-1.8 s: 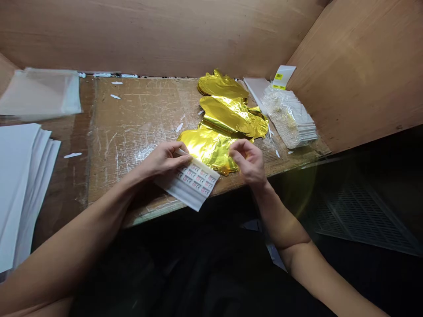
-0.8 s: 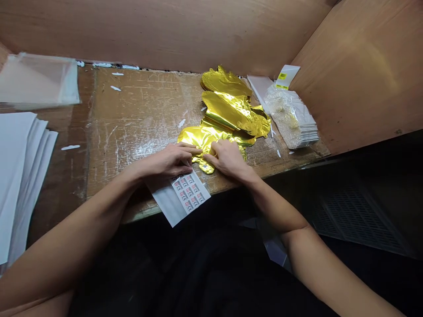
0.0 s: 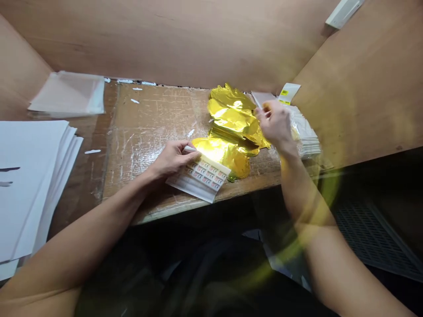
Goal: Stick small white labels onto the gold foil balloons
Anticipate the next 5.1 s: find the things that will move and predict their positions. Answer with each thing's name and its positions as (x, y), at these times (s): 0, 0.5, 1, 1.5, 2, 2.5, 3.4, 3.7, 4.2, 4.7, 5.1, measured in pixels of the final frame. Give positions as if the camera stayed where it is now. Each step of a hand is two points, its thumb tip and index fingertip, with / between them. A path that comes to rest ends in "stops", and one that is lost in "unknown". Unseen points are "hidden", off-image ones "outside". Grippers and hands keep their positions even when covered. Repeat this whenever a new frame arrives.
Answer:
white label sheet: (200, 177) (204, 175) (203, 178) (201, 185) (202, 182) (204, 185) (200, 191) (188, 198) (184, 202) (186, 211) (203, 186)
gold foil balloon: (233, 114) (240, 123) (240, 123) (240, 123) (240, 123) (240, 123) (240, 123) (240, 123) (240, 123) (240, 123) hidden
gold foil balloon: (221, 154) (221, 154) (221, 154) (221, 154) (221, 154) (221, 154) (221, 154) (221, 154) (221, 154) (222, 150) (233, 121)
left hand: (203, 156)/(195, 158) (205, 153)/(197, 157) (202, 149)/(191, 159) (203, 152)/(192, 161) (202, 152)/(191, 162) (205, 150)/(190, 164) (205, 163)/(193, 168) (201, 169)/(200, 169) (200, 173)/(201, 171) (204, 183)/(212, 178) (205, 160)/(201, 164)
right hand: (247, 114)/(250, 118) (225, 160)/(227, 167) (224, 164)/(221, 165) (222, 173)/(213, 171) (223, 166)/(220, 163) (217, 168)/(224, 175) (212, 156)/(213, 162) (219, 165)/(227, 169) (217, 163)/(226, 165) (226, 147)/(233, 154) (234, 138)/(231, 143)

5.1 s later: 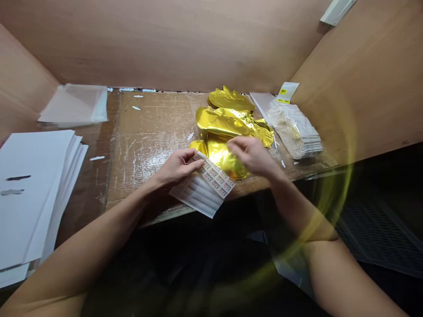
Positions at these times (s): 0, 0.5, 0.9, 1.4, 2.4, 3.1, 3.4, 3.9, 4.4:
white label sheet: (204, 188) (204, 190) (203, 189) (203, 190) (192, 202) (203, 186) (200, 190) (189, 202) (188, 201)
gold foil balloon: (219, 156) (219, 156) (219, 156) (219, 156) (217, 153) (229, 131) stops
right hand: (233, 139)/(231, 145) (212, 163)/(211, 168) (214, 168)/(208, 166) (212, 165)/(209, 164) (215, 165)/(221, 169) (217, 166)/(215, 167) (215, 169)/(210, 167) (214, 162)/(217, 167) (216, 166)/(221, 168)

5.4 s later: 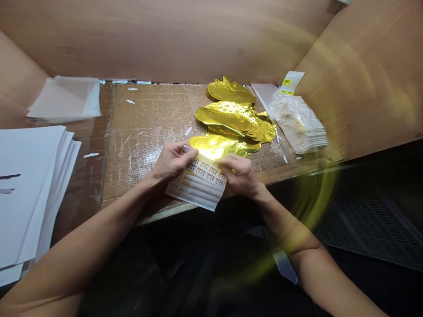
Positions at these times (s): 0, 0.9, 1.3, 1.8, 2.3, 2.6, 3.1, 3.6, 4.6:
white label sheet: (198, 183) (196, 183) (182, 203) (183, 202) (192, 202) (194, 178) (195, 180) (191, 193) (182, 200)
gold foil balloon: (217, 147) (217, 147) (217, 147) (215, 148) (225, 131) (231, 121) stops
left hand: (201, 152)/(194, 159) (202, 150)/(194, 160) (201, 168)/(194, 172) (202, 170)/(198, 173) (206, 169)/(207, 170) (197, 149)/(190, 156) (195, 148)/(191, 152) (199, 168)/(195, 173) (201, 172)/(203, 175)
right hand: (218, 168)/(213, 167) (215, 173)/(211, 172) (213, 159)/(217, 163) (214, 163)/(221, 165) unknown

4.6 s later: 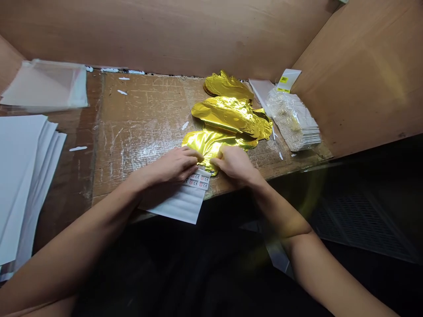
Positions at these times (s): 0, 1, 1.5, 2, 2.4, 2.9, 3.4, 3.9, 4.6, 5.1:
white label sheet: (178, 196) (192, 187) (194, 193) (182, 199) (181, 197) (182, 196) (174, 198) (180, 201) (186, 194) (187, 196)
gold foil balloon: (211, 144) (234, 117) (234, 117) (234, 117) (234, 117) (234, 117) (234, 117) (234, 117) hidden hidden
gold foil balloon: hidden (210, 144) (210, 144) (210, 144) (210, 144) (210, 144) (210, 144) (212, 144) (237, 121) (237, 121)
left hand: (199, 168)/(200, 171) (201, 162)/(195, 165) (199, 166)/(190, 172) (198, 163)/(190, 170) (197, 162)/(186, 171) (197, 162)/(187, 171) (197, 166)/(198, 169) (205, 172)/(205, 175) (198, 160)/(188, 168) (199, 161)/(188, 168)
right hand: (216, 157)/(221, 161) (214, 166)/(214, 153) (215, 167)/(218, 172) (208, 166)/(207, 170) (209, 171)/(206, 175) (208, 169)/(206, 171) (212, 156)/(216, 159) (213, 150)/(220, 159) (209, 166)/(205, 163) (205, 168)/(203, 168)

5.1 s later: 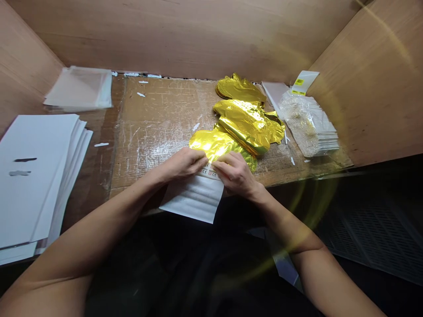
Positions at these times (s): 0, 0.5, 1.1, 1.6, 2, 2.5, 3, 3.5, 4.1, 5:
white label sheet: (194, 195) (191, 195) (186, 197) (191, 198) (205, 190) (202, 190) (190, 201) (201, 196) (197, 204) (208, 188)
gold foil balloon: (219, 145) (219, 145) (219, 145) (245, 111) (248, 119) (248, 119) (248, 119) (248, 119) hidden hidden
gold foil balloon: hidden hidden hidden (219, 144) (219, 144) (219, 144) (219, 144) (220, 146) (234, 129) (247, 119)
left hand: (207, 161)/(197, 167) (207, 161)/(199, 168) (207, 164)/(205, 168) (212, 170)/(211, 174) (206, 161)/(201, 167) (207, 161)/(198, 169) (204, 166)/(203, 170) (210, 169)/(209, 172) (211, 173)/(210, 176) (208, 158)/(200, 166)
right hand: (213, 168)/(211, 168) (216, 167)/(215, 170) (217, 157)/(224, 160) (266, 116)/(264, 121) (218, 169)/(217, 171) (215, 167)/(213, 168) (218, 157)/(220, 162) (217, 155)/(224, 163) (242, 131)/(244, 138) (214, 161)/(213, 161)

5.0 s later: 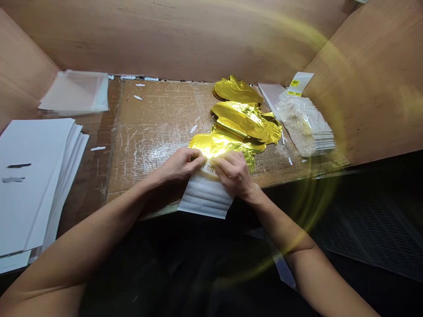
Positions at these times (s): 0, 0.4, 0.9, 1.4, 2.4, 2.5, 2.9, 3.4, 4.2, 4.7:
white label sheet: (208, 190) (208, 190) (190, 205) (197, 202) (208, 192) (205, 192) (202, 192) (182, 208) (185, 215) (204, 185)
gold foil balloon: (219, 147) (219, 147) (219, 147) (218, 147) (246, 122) (246, 122) (246, 122) (246, 122) (246, 122) hidden
gold foil balloon: hidden hidden hidden hidden (218, 148) (218, 148) (218, 148) (218, 148) (222, 151) (242, 120)
left hand: (207, 160)/(199, 168) (208, 161)/(203, 168) (201, 168)/(200, 173) (208, 173)/(208, 177) (209, 160)/(203, 168) (209, 157)/(202, 167) (207, 157)/(201, 167) (196, 173)/(195, 178) (200, 179)/(203, 185) (204, 158)/(203, 162)
right hand: (213, 163)/(212, 163) (214, 166)/(211, 167) (214, 160)/(221, 165) (217, 160)/(224, 167) (219, 152)/(220, 155) (211, 164)/(210, 166) (210, 161)/(205, 162) (221, 156)/(225, 161) (231, 140)/(237, 146) (222, 170)/(225, 164)

